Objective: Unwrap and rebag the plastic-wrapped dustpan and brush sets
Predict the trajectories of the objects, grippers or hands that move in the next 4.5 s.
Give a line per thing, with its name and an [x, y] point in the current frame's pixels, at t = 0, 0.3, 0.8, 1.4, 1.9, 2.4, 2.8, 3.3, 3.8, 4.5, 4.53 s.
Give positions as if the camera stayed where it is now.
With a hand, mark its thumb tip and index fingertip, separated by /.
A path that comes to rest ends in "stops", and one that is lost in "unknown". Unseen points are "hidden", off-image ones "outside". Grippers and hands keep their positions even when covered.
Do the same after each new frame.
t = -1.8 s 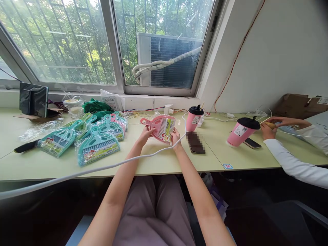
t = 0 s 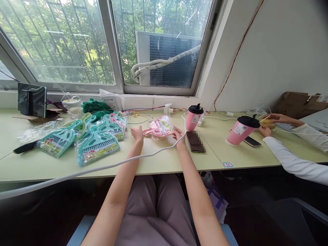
pink dustpan: [159, 128] [153, 138] [156, 146] [159, 144] [160, 144] [161, 145] [164, 146] [164, 146] [165, 142] [149, 122] [147, 121]
pink hand brush with white bristles: [157, 129] [152, 138] [155, 147] [159, 147] [160, 146] [162, 147] [165, 148] [166, 148] [166, 144] [150, 122] [148, 120]
clear plastic bag: [162, 126] [157, 134] [159, 142] [159, 141] [160, 139] [161, 140] [162, 143] [162, 142] [164, 139] [145, 124] [143, 123]
colorful paper label card: [165, 124] [159, 132] [160, 139] [159, 137] [160, 136] [161, 138] [161, 141] [161, 140] [163, 136] [143, 124] [141, 124]
right hand: [173, 132]/[173, 127] [171, 135]/[167, 132] [171, 136]/[169, 137] [169, 137]/[172, 130] [170, 136]/[172, 134] [171, 135]/[172, 129] [173, 135]/[174, 129] [174, 132]/[174, 129] [176, 131]/[177, 128] [173, 128]/[171, 126] [171, 128]/[170, 125]

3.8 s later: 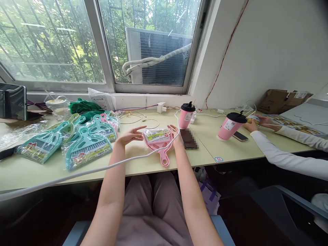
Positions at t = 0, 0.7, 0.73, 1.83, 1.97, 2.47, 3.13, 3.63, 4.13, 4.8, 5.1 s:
pink dustpan: [159, 141] [141, 122] [139, 121] [158, 125] [161, 125] [162, 126] [153, 128] [114, 121] [85, 151] [101, 133] [98, 142]
pink hand brush with white bristles: [160, 143] [142, 121] [140, 120] hidden hidden hidden hidden [114, 120] [86, 148] [103, 131] [98, 140]
clear plastic bag: [157, 138] [137, 123] [136, 123] [156, 127] [158, 127] [159, 129] [153, 130] [114, 125] [85, 154] [101, 136] [97, 146]
colorful paper label card: [157, 135] [135, 124] [134, 124] hidden hidden hidden hidden [115, 130] [95, 154] [106, 140] [98, 150]
left hand: [142, 136]/[146, 127] [139, 128]/[137, 125] [138, 128]/[136, 125] [147, 126]/[149, 123] [148, 128]/[150, 125] [158, 120]/[161, 114] [145, 131]/[147, 129] [103, 123]/[102, 127] [103, 150]/[99, 139] [102, 131]/[96, 122] [139, 131]/[141, 128]
right hand: [169, 129]/[170, 126] [166, 126]/[164, 124] [164, 126]/[163, 124] [173, 123]/[162, 123] [172, 123]/[161, 124] [168, 124]/[155, 124] [165, 127]/[162, 124] [159, 131]/[159, 126] [155, 133]/[153, 132] [154, 134]/[152, 137] [157, 136]/[153, 136]

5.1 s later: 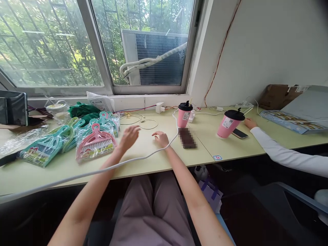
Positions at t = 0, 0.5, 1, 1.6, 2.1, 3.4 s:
pink dustpan: [96, 144] [96, 144] [96, 144] [94, 149] [119, 137] [145, 135]
pink hand brush with white bristles: [96, 142] [96, 142] [96, 142] [95, 147] [120, 135] [145, 133]
clear plastic bag: [96, 148] [96, 148] [96, 148] [93, 153] [119, 141] [144, 138]
colorful paper label card: [97, 152] [97, 152] [97, 152] [93, 157] [119, 146] [144, 140]
left hand: [136, 133]/[138, 130] [144, 136]/[147, 137] unknown

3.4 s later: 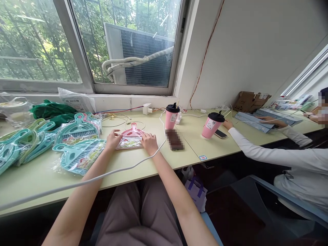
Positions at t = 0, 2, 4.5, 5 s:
pink dustpan: [131, 138] [127, 137] [149, 122] [135, 129]
pink hand brush with white bristles: [132, 136] [127, 135] [149, 120] [133, 127]
clear plastic bag: [130, 141] [127, 139] [122, 137] [127, 140]
colorful paper label card: [130, 143] [127, 142] [152, 129] [142, 135]
left hand: [123, 135]/[120, 131] [119, 134]/[117, 134] [108, 133]/[111, 130] [123, 126]/[129, 129]
right hand: [140, 141]/[141, 139] [131, 146]/[138, 149] [150, 129]/[151, 135] [141, 134]/[143, 139]

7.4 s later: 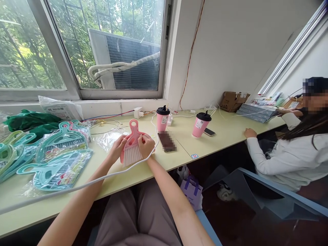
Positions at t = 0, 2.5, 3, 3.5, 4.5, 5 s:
pink dustpan: [134, 145] hidden [107, 136] [111, 145] [109, 142] [127, 145]
pink hand brush with white bristles: [133, 147] [146, 157] [148, 158] [148, 158] [142, 158] [132, 142]
right hand: [141, 135]/[137, 142] [150, 142]/[147, 140] [149, 147]/[149, 147] [148, 147]/[149, 147] [141, 146]/[141, 145] [139, 132]/[140, 132]

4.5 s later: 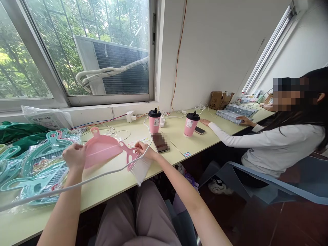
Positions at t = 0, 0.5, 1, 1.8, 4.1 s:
pink dustpan: [101, 149] [119, 150] [127, 147] [123, 149] [124, 148]
pink hand brush with white bristles: [136, 162] [125, 147] [126, 149] [123, 150] [124, 148]
left hand: [89, 143]/[84, 148] [113, 142]/[115, 141] [124, 151]/[122, 140] [119, 147]/[118, 145] [118, 144]/[117, 145]
right hand: [134, 151]/[134, 149] [131, 137]/[132, 137] [135, 139]/[136, 136] [129, 144]/[131, 143] [132, 140]/[131, 141]

